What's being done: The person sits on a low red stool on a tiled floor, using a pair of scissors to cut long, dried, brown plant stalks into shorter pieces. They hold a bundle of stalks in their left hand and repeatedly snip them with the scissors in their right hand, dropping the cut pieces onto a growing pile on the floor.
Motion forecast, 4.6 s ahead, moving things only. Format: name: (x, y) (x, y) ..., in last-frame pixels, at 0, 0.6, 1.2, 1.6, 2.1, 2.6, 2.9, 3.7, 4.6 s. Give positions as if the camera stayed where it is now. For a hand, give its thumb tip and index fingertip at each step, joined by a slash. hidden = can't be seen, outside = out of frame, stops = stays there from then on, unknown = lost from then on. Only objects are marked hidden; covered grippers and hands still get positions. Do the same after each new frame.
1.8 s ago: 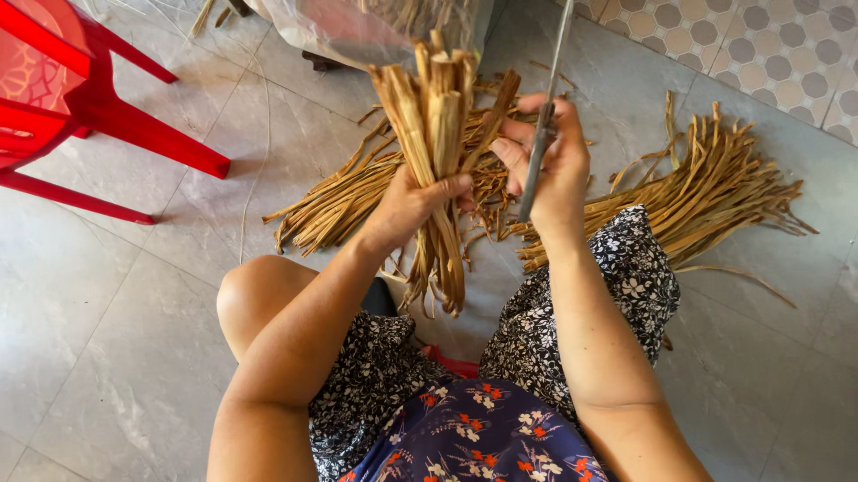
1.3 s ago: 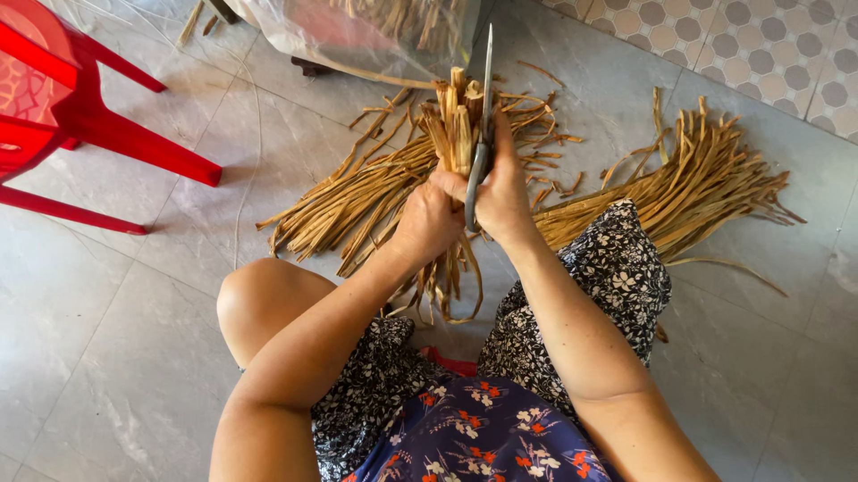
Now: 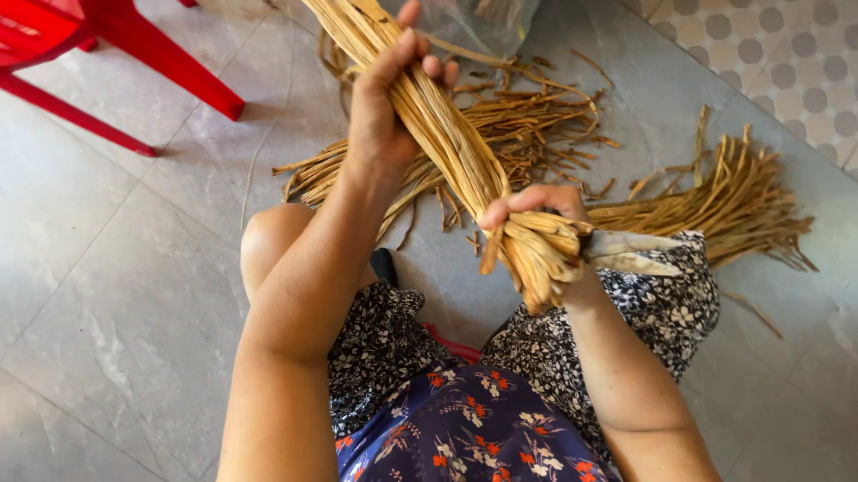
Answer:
metal scissors with dark handles: (590, 248) (632, 169) (625, 114) (508, 134) (330, 292) (198, 466) outside outside outside
bundle of dried stalks with splayed ends: (436, 127) (384, 146) (62, 203) (70, 412) outside outside outside outside outside
left hand: (402, 38)/(412, 10) (224, 23)/(254, 48) outside/(43, 174) (41, 371)/(69, 347) outside outside outside outside outside
right hand: (529, 242)/(525, 202) (557, 233)/(559, 166) (569, 132)/(589, 94) (473, 164)/(478, 112) (333, 328)/(278, 283) outside/(193, 455) outside outside outside

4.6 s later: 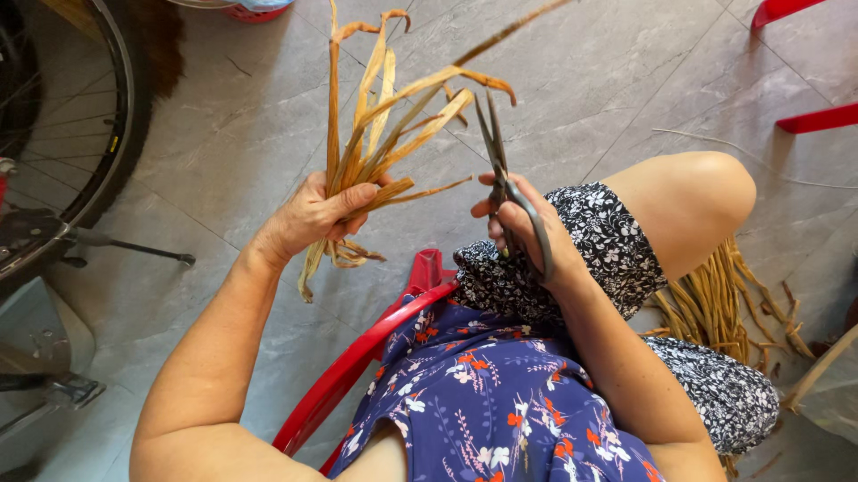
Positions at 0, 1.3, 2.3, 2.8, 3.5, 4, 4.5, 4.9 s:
metal scissors with dark handles: (501, 177) (536, 183) (538, 185) (565, 191) (747, 306) outside outside outside
bundle of dried stalks with splayed ends: (353, 174) (372, 187) (366, 216) (385, 226) (566, 243) outside outside outside
left hand: (372, 189)/(389, 191) (383, 208)/(400, 209) (344, 264)/(373, 260) (367, 278)/(391, 277) (540, 283)/(520, 276) outside outside outside
right hand: (502, 206)/(487, 179) (513, 209)/(518, 183) (530, 214)/(520, 188) (555, 218)/(537, 198) (745, 370)/(715, 289) outside outside outside

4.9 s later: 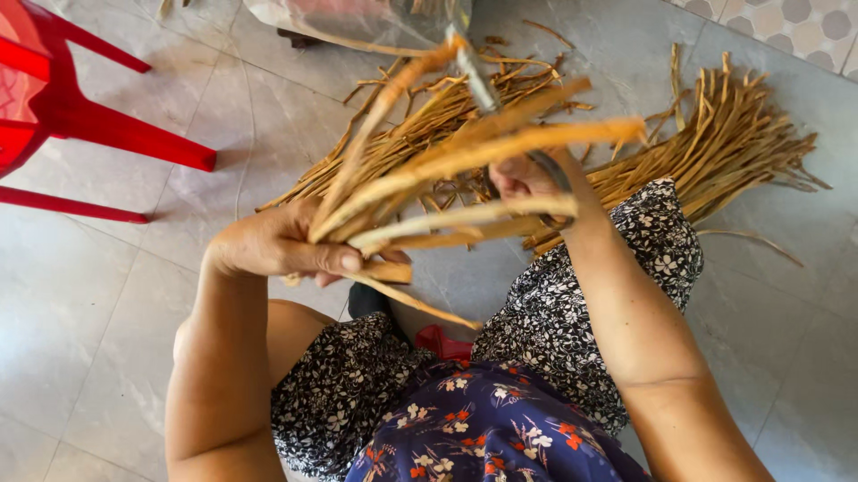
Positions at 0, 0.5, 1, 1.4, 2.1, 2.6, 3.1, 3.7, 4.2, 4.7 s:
metal scissors with dark handles: (492, 110) (512, 165) (477, 157) (502, 131) (474, 180) (497, 151) (436, 178) (501, 148) (481, 156) (517, 176)
bundle of dried stalks with splayed ends: (375, 208) (276, 153) (288, 170) (279, 170) (257, 138) (274, 143) (348, 167) (366, 140) (416, 130) (497, 141)
left hand: (352, 263)/(381, 255) (275, 187)/(319, 178) (275, 204)/(320, 176) (272, 201)/(318, 179) (246, 148)/(284, 134) (265, 154)/(317, 146) (363, 185)/(398, 183) (373, 154)/(407, 160) (442, 112)/(447, 136) (503, 199)/(485, 102)
right hand: (513, 141)/(486, 125) (523, 182)/(495, 170) (497, 162)/(461, 161) (510, 140)/(483, 140) (502, 190)/(448, 192) (506, 158)/(474, 174) (468, 188)/(422, 194) (510, 154)/(484, 161) (446, 220)/(465, 153) (483, 181)/(508, 130)

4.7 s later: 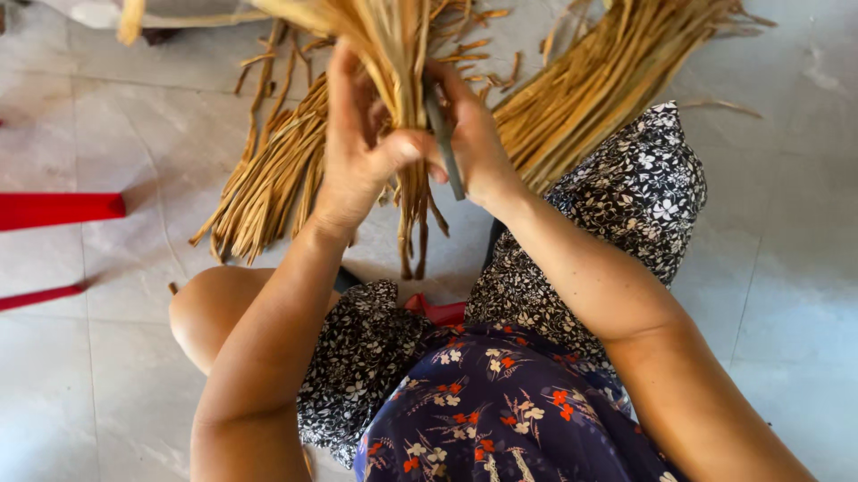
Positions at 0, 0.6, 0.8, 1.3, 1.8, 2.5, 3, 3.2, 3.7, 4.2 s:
metal scissors with dark handles: (437, 120) (830, 94) outside (828, 93) (712, 88) (490, 56) (484, 59) (485, 60) (445, 79) (399, 85)
bundle of dried stalks with splayed ends: (399, 87) (658, 103) (627, 112) (604, 117) hidden hidden hidden hidden hidden hidden
bundle of long dried stalks: hidden hidden hidden hidden hidden (336, 149) (316, 125) (304, 135) (209, 141) (358, 128)
left hand: (415, 156)/(369, 44) (587, 162)/(579, 125) (556, 179)/(535, 150) (548, 182)/(537, 151) (410, 157)/(380, 139) (293, 209)/(248, 172) (279, 194)/(262, 191) (269, 191)/(261, 191) (150, 104)/(181, 101) (319, 112)/(329, 106)
right hand: (399, 137)/(413, 69) outside outside (849, 48)/(842, 56) (737, 40)/(714, 53) (476, 83)/(473, 47) (464, 95)/(459, 46) (463, 92)/(458, 44) (414, 124)/(418, 75) (370, 138)/(389, 93)

